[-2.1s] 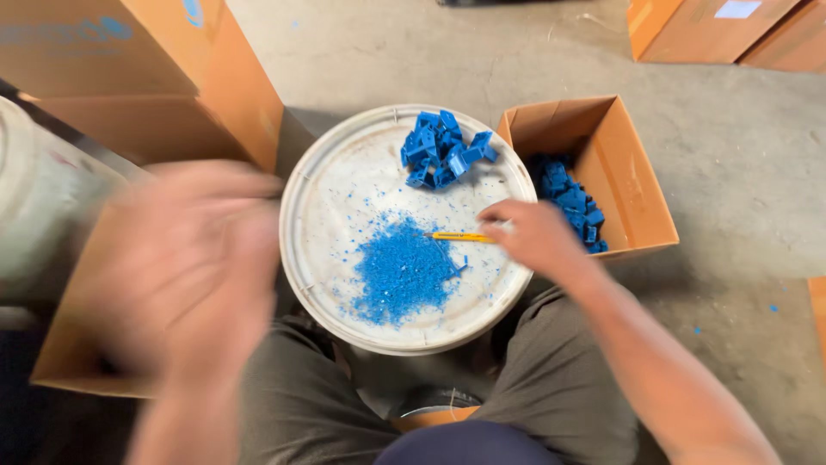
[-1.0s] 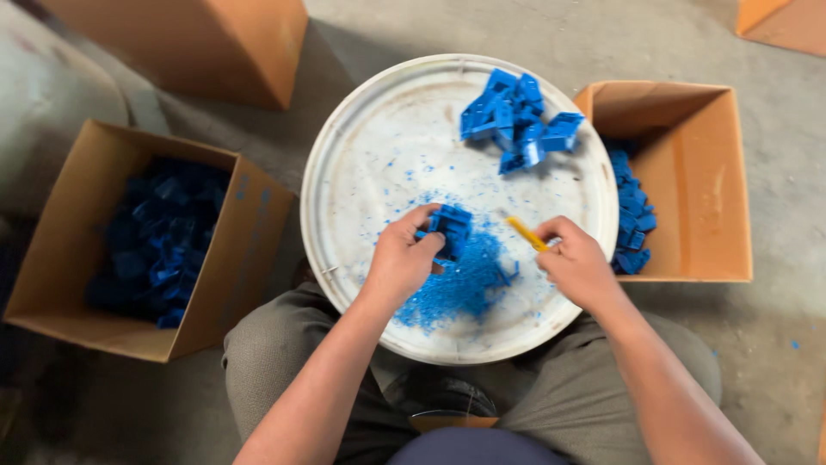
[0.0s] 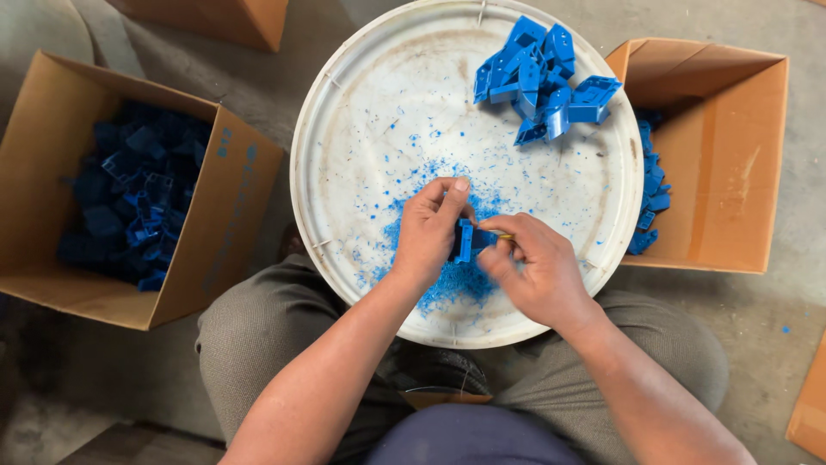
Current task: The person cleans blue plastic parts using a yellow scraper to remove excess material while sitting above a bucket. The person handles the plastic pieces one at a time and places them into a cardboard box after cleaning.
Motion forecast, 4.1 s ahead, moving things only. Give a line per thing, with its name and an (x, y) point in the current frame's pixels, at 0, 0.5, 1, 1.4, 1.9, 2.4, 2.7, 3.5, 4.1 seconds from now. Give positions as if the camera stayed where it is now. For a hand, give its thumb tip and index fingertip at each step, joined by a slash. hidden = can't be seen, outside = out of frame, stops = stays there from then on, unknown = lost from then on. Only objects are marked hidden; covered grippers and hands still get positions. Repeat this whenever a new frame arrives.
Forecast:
yellow scraper knife: (502, 235) (495, 245) (490, 247) (494, 248) (492, 248) (494, 247) (494, 248) (485, 262) (486, 255)
left hand: (463, 184)/(472, 192) (475, 200)/(475, 198) stops
right hand: (482, 262)/(485, 230) (449, 289)/(487, 248) (448, 289)/(488, 251) (448, 292)/(490, 252) (448, 290)/(492, 254) (448, 289)/(492, 251) (449, 288)/(491, 250) (449, 279)/(491, 266) (448, 279)/(493, 264)

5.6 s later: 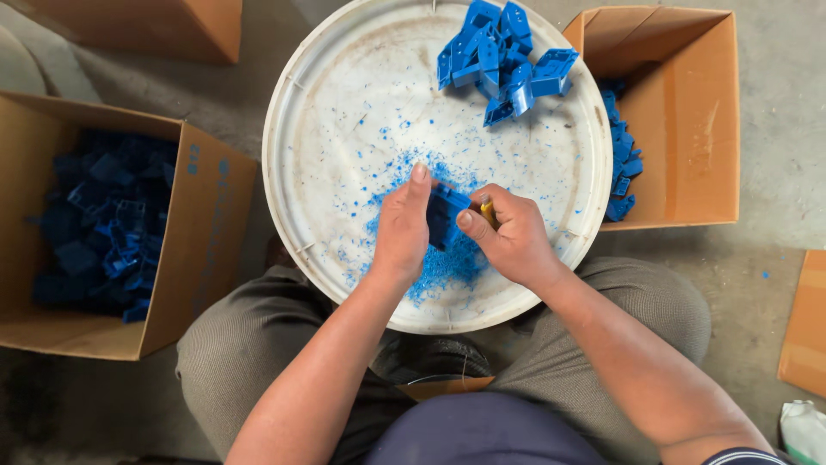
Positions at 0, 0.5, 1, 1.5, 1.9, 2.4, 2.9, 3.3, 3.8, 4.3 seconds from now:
yellow scraper knife: (488, 211) (476, 213) (471, 219) (472, 225) (474, 234) (475, 217) (472, 227) (477, 224) (469, 220) (469, 217)
left hand: (419, 175)/(447, 199) (432, 180)/(438, 205) (438, 177)/(444, 209) (441, 174)/(432, 213) (443, 178)/(435, 211) (439, 206)/(436, 204) (442, 209)/(436, 202) (435, 174)/(436, 204) (443, 174)/(440, 204) (446, 173)/(438, 204)
right hand: (456, 220)/(470, 213) (436, 261)/(472, 212) (430, 264)/(477, 223) (434, 254)/(477, 234) (446, 238)/(485, 246) (440, 235)/(470, 222) (442, 231)/(480, 239) (437, 258)/(464, 228) (432, 272)/(468, 224) (430, 271)/(467, 224)

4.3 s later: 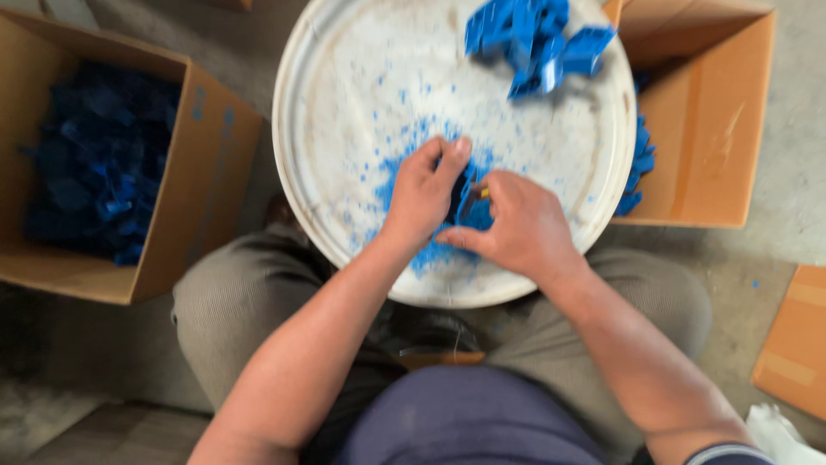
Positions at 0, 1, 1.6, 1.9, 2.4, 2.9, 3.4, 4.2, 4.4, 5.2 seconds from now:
yellow scraper knife: (484, 192) (479, 201) (479, 203) (476, 207) (484, 200) (478, 210) (480, 209) (489, 196) (489, 199) (485, 191)
blue plastic part: (462, 194) (461, 201) (462, 196) (461, 193) (464, 186) (461, 186) (462, 185) (457, 173) stops
left hand: (464, 144)/(451, 177) (463, 146)/(452, 179) (460, 140)/(452, 174) (461, 139)/(453, 174) (459, 143)/(458, 166) (460, 143)/(458, 162) (459, 144)/(456, 163) (429, 136)/(440, 150) (430, 137)/(442, 151) (452, 142)/(444, 155)
right hand: (439, 246)/(481, 201) (443, 241)/(482, 207) (441, 234)/(481, 209) (441, 234)/(482, 213) (443, 230)/(484, 206) (440, 231)/(487, 216) (442, 227)/(487, 216) (456, 205)/(487, 210) (457, 205)/(489, 216) (447, 222)/(483, 196)

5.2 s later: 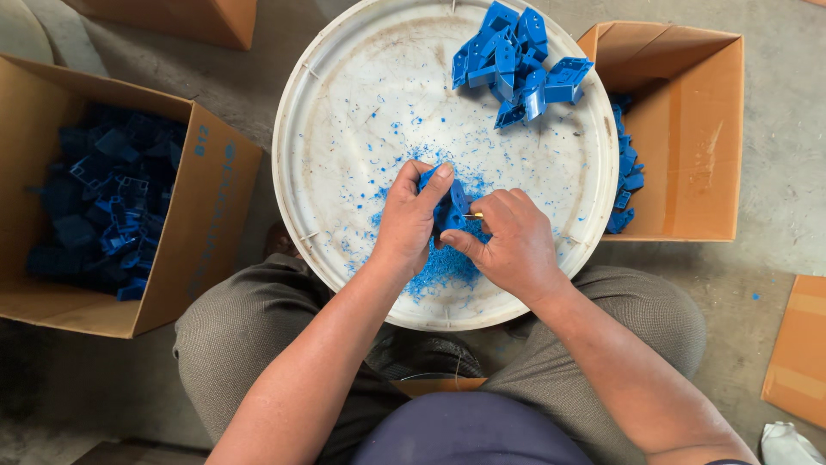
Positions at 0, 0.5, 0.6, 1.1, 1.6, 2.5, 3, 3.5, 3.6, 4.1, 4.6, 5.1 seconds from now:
yellow scraper knife: (476, 214) (474, 218) (475, 225) (486, 222) (468, 218) (471, 232) (490, 204) (474, 212) (473, 211) (471, 217) (467, 236) (481, 218)
blue plastic part: (449, 201) (446, 204) (445, 205) (449, 207) (438, 206) (437, 201) (453, 212) (451, 226) (447, 225) (447, 226) (446, 224) (448, 207)
left hand: (443, 168)/(437, 181) (452, 170)/(438, 183) (454, 174)/(440, 182) (442, 167)/(438, 180) (404, 158)/(423, 168) (404, 161)/(425, 175) (434, 179)/(430, 169) (447, 186)/(442, 182) (443, 186)/(438, 182) (445, 185)/(437, 183) (442, 183)/(435, 183) (434, 167)/(433, 175)
right hand: (441, 244)/(475, 218) (440, 246)/(475, 221) (441, 244)/(478, 228) (446, 242)/(481, 234) (438, 245)/(467, 220) (440, 245)/(474, 240) (469, 210)/(472, 216) (436, 266)/(465, 213) (435, 266)/(467, 216) (430, 264)/(468, 220) (430, 256)/(477, 248) (451, 229)/(472, 230)

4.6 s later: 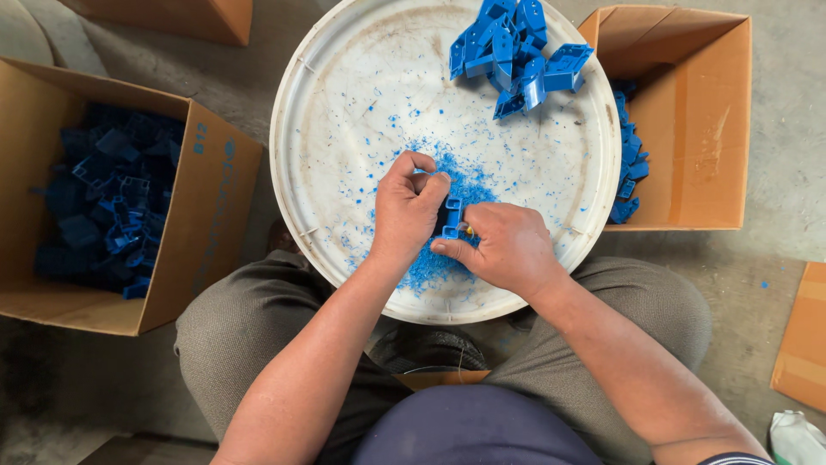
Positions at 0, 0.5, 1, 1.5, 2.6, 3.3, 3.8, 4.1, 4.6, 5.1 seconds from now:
yellow scraper knife: (470, 230) (484, 211) (488, 202) (485, 202) (486, 198) (475, 205) (487, 215) (450, 309) (459, 312) (448, 306)
blue plastic part: (449, 218) (450, 201) (451, 210) (453, 211) (453, 202) (454, 201) (434, 197) (409, 228) (424, 265) (409, 276)
left hand: (444, 176)/(436, 176) (434, 160)/(433, 169) (432, 168)/(438, 190) (431, 169)/(441, 194) (427, 165)/(428, 199) (438, 165)/(438, 201) (427, 163)/(424, 186) (396, 196)/(396, 213) (438, 242)/(426, 249) (423, 252)/(411, 264)
right hand: (433, 251)/(481, 241) (453, 223)/(475, 223) (445, 239)/(481, 209) (442, 238)/(481, 209) (447, 228)/(482, 207) (445, 226)/(477, 207) (453, 234)/(480, 223) (450, 333)/(459, 314) (463, 317)/(467, 311) (455, 313)/(455, 306)

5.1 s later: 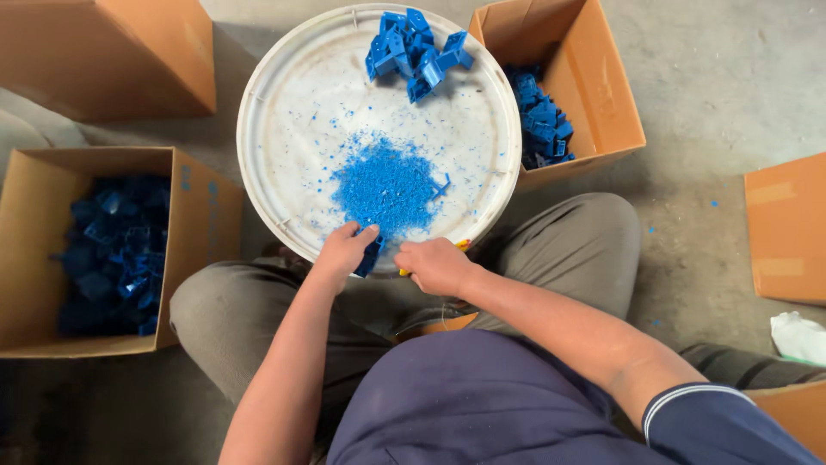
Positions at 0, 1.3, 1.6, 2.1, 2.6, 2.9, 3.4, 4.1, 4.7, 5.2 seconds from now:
yellow scraper knife: (404, 271) (430, 231) (449, 207) (451, 174) (434, 216) (422, 199) (410, 209) (399, 197) (402, 209) (413, 199)
blue plastic part: (368, 254) (402, 246) (421, 213) (431, 187) (409, 233) (396, 217) (394, 217) (372, 196) (368, 191) (367, 199)
left hand: (375, 230)/(368, 244) (384, 240)/(373, 208) (155, 351)/(153, 354) (170, 303)/(164, 307) (250, 342)/(245, 345) (96, 334)/(90, 326) (392, 191)/(395, 183) (371, 190)/(369, 163) (361, 178)/(365, 162) (352, 169)/(363, 178)
right hand: (412, 276)/(410, 269) (417, 251)/(409, 233) (427, 210)/(424, 202) (438, 181)/(435, 179) (406, 215)/(417, 204) (397, 229)/(413, 206) (395, 220)/(401, 196) (371, 225)/(402, 203) (373, 220)/(405, 212) (384, 215)/(397, 196)

